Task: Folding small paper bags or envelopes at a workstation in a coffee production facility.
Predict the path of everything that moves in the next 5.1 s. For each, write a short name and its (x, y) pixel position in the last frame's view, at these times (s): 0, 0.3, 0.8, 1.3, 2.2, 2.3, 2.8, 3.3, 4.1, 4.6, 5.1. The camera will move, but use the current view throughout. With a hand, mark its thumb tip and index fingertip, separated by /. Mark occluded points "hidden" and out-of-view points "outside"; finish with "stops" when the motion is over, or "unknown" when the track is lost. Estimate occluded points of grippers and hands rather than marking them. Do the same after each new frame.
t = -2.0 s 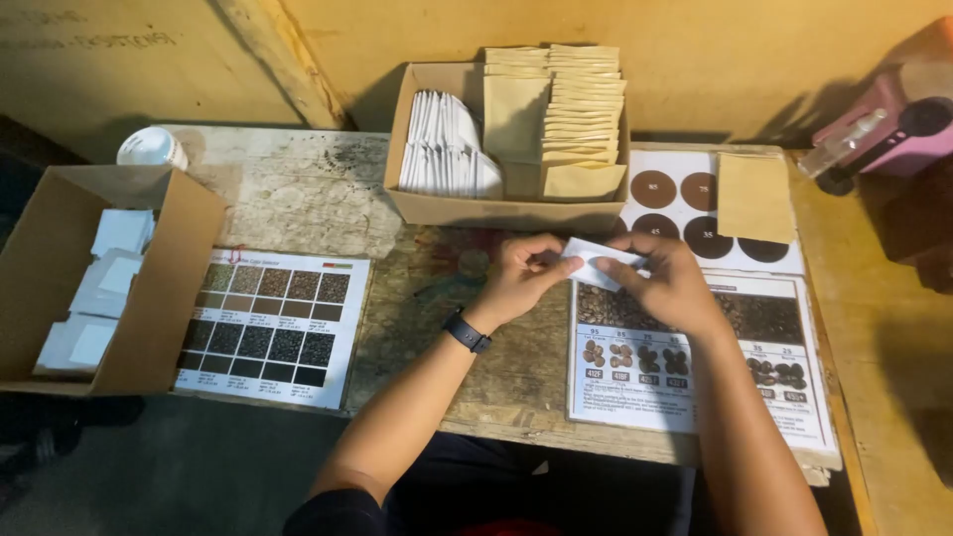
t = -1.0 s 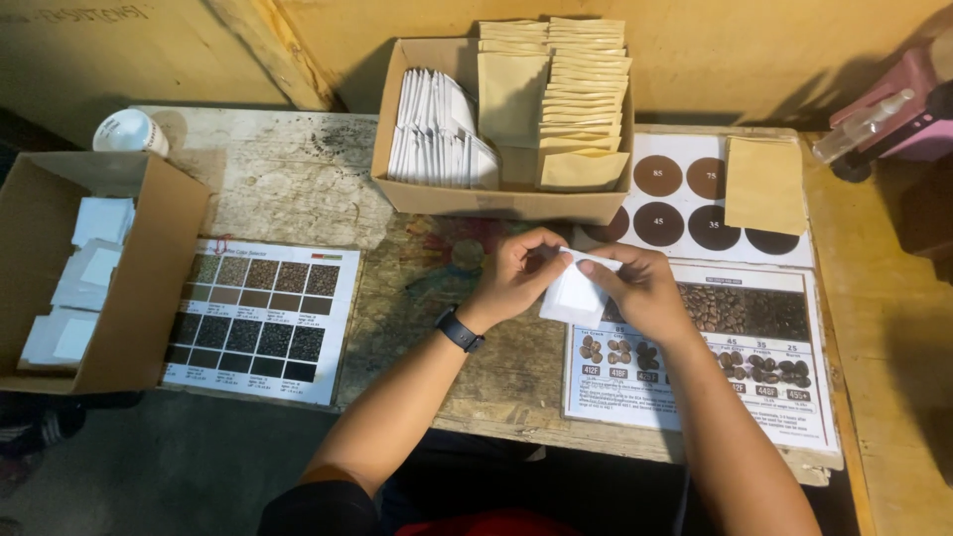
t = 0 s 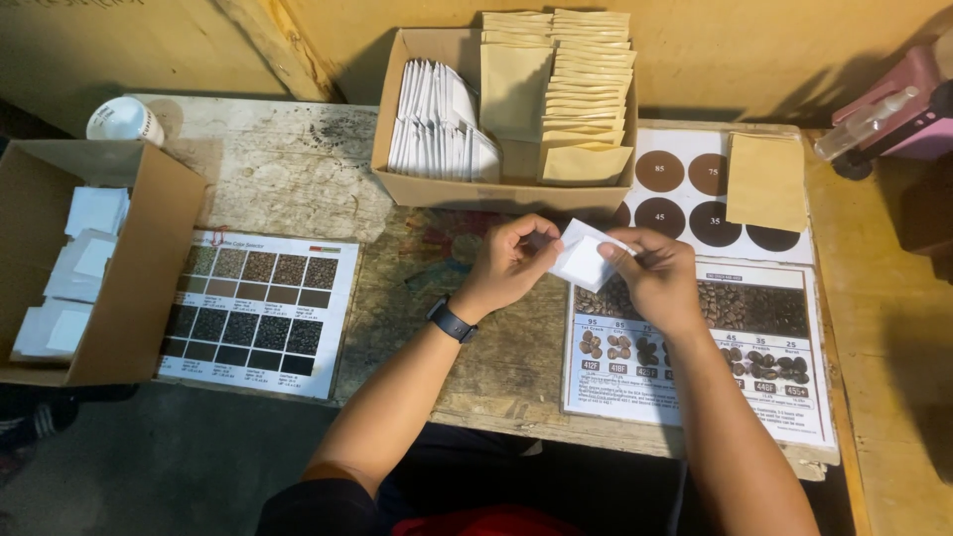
white drip coffee filter bag: (590, 256) (565, 264) (594, 254) (577, 279) (584, 258) (590, 254) (582, 256) (591, 263) (600, 246) (621, 285) (643, 328)
left hand: (560, 242)/(561, 238) (563, 245)/(563, 238) (557, 243)/(560, 242) (580, 258)/(574, 260) (568, 243)/(559, 244) (569, 244)/(558, 243) (554, 237)/(553, 235) (581, 252)/(567, 274) (590, 275)/(568, 287) (589, 287)/(582, 302) (615, 307)/(625, 267)
right hand: (600, 247)/(601, 239) (574, 264)/(572, 259) (608, 238)/(606, 256) (571, 275)/(567, 275) (570, 266)/(573, 269) (580, 259)/(582, 261) (563, 260)/(562, 255) (602, 247)/(600, 282) (581, 258)/(586, 281) (621, 310)/(641, 332) (644, 352)/(651, 370)

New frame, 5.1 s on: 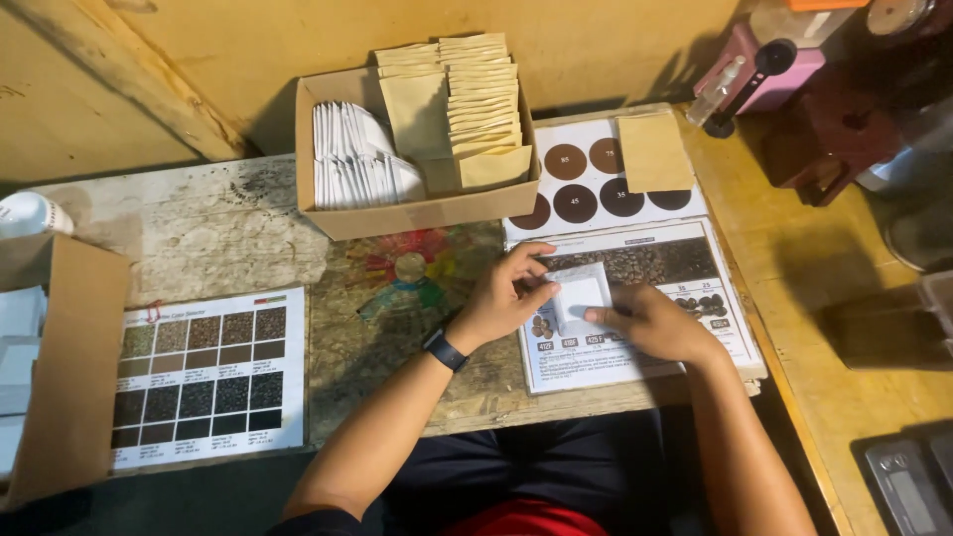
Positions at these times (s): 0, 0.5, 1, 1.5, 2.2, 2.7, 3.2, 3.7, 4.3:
white drip coffee filter bag: (581, 299) (572, 308) (569, 303) (556, 278) (557, 271) (558, 282) (554, 289) (561, 280) (558, 275)
left hand: (553, 287)/(552, 250) (553, 291)/(553, 285) (563, 313)/(562, 284) (537, 265)/(534, 261) (541, 274)/(535, 266) (544, 271)/(542, 266) (544, 276)/(543, 271) (533, 266)/(533, 270) (541, 269)/(539, 268)
right hand: (586, 320)/(597, 335) (644, 198)/(655, 189) (570, 252)/(570, 243) (546, 269)/(549, 272) (556, 267)/(551, 263) (555, 271)/(551, 283) (552, 289)/(547, 298) (556, 280)/(571, 295) (567, 256)/(571, 280)

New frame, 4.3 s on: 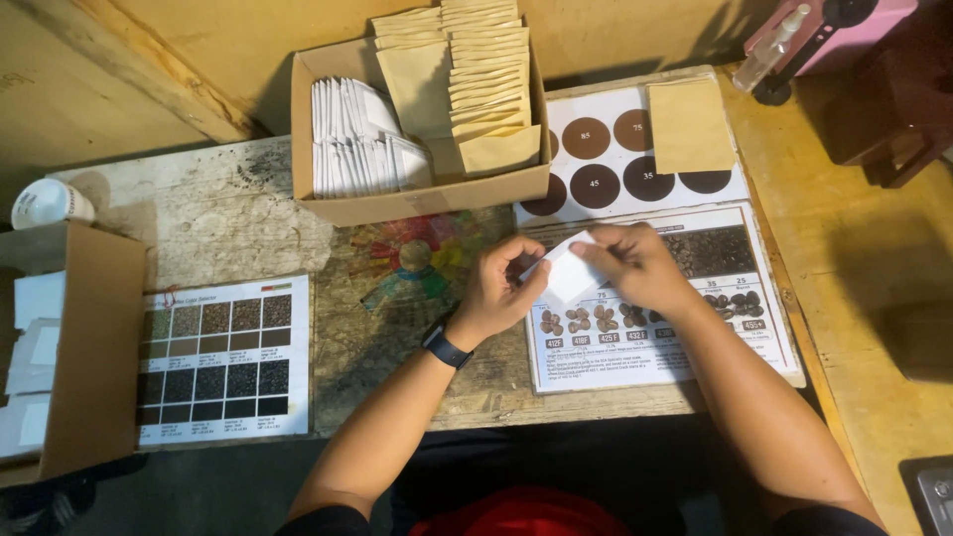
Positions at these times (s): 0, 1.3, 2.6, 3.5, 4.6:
white drip coffee filter bag: (567, 271) (560, 280) (563, 265) (576, 252) (608, 249)
right hand: (577, 251)/(582, 277) (553, 270)/(547, 276) (559, 264)/(557, 268) (579, 230)/(572, 236) (695, 178)/(690, 134)

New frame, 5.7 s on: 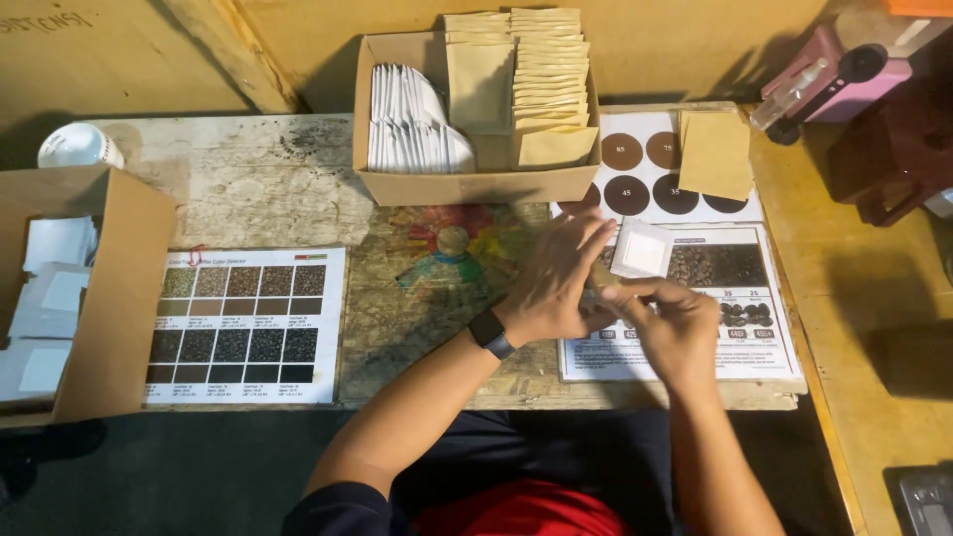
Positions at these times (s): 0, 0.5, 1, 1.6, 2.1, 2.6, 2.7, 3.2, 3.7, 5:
kraft paper envelope: (599, 280) (589, 305) (591, 306) (597, 315) (601, 316) (606, 315) (607, 313) (608, 310) (609, 309) (620, 320)
left hand: (621, 304)/(617, 224) (598, 344)/(617, 250) (599, 343)/(629, 252) (601, 357)/(638, 266) (604, 356)/(642, 267) (599, 350)/(639, 264) (596, 347)/(637, 264) (596, 343)/(639, 258) (594, 347)/(639, 257) (590, 351)/(648, 274)
right hand: (596, 290)/(604, 291) (598, 307)/(597, 311) (588, 336)/(592, 324) (616, 318)/(608, 334) (613, 315)/(615, 333) (626, 309)/(625, 323) (622, 313)/(628, 315) (638, 316)/(648, 313) (636, 315)/(638, 310) (649, 350)/(626, 359)

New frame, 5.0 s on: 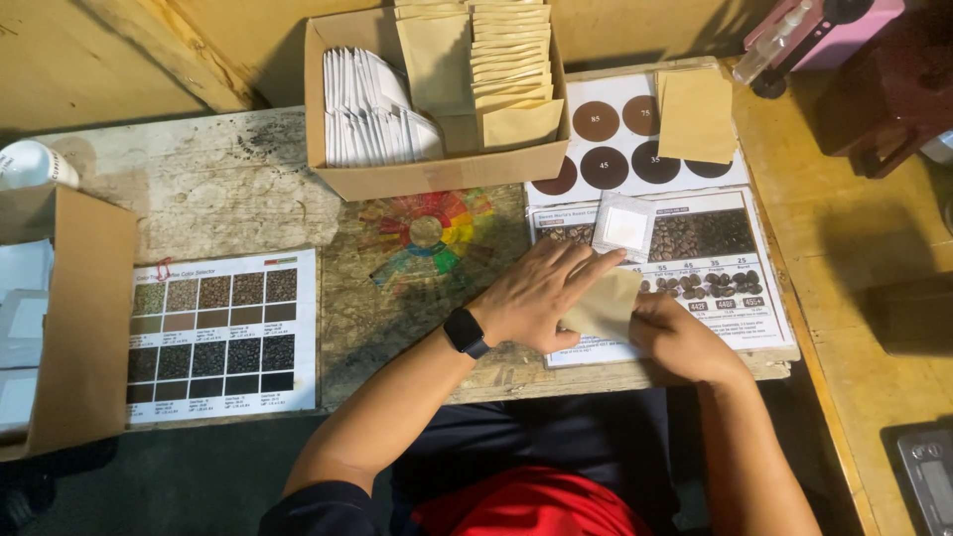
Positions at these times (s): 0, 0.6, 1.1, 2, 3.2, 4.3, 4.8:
white drip coffee filter bag: (622, 226) (622, 226) (622, 226) (634, 228) (645, 281) stops
kraft paper envelope: (599, 302) (601, 299) (599, 303) (567, 252) (575, 285) stops
left hand: (572, 334)/(625, 251) (570, 327)/(618, 253) (576, 329)/(620, 260) (554, 287)/(570, 212) (569, 330)/(591, 239) (567, 328)/(584, 250) (565, 323)/(587, 249)
right hand: (632, 329)/(609, 341) (630, 326)/(620, 341) (606, 324)/(593, 340) (627, 258)/(645, 197) (630, 284)/(650, 228) (611, 320)/(614, 269) (616, 315)/(620, 267)

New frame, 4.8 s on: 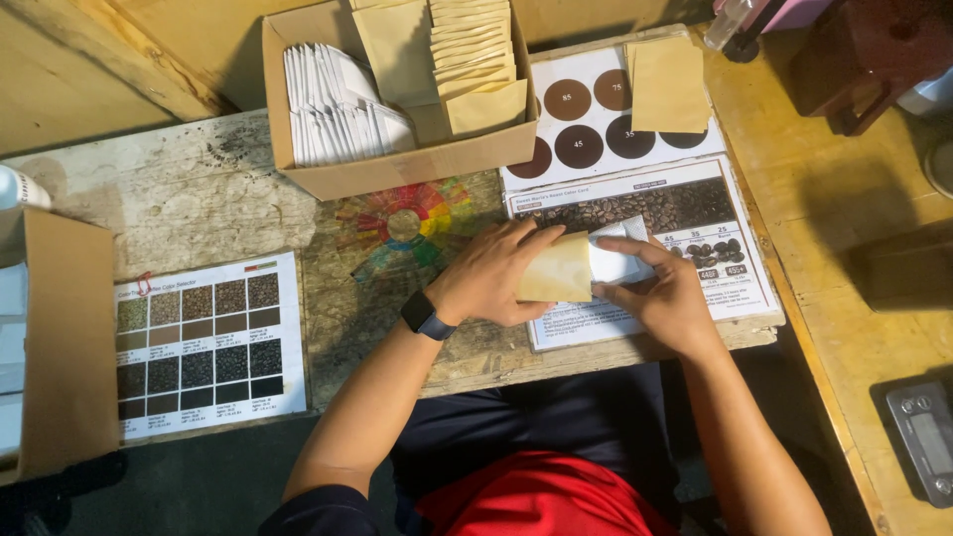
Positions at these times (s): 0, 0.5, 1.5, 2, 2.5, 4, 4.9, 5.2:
white drip coffee filter bag: (618, 255) (617, 263) (617, 260) (620, 258) (623, 257) (607, 286) (596, 293) (597, 296)
left hand: (546, 308)/(563, 231) (545, 305)/(561, 229) (546, 311)/(564, 234) (548, 313)/(564, 232) (548, 312)/(565, 226) (533, 312)/(566, 222) (540, 317)/(582, 226) (542, 317)/(581, 228)
right hand: (595, 296)/(596, 247) (600, 280)/(604, 241) (592, 301)/(603, 240) (593, 293)/(606, 235) (595, 291)/(614, 232) (594, 284)/(593, 258) (582, 266)/(590, 262) (580, 272)/(585, 264)

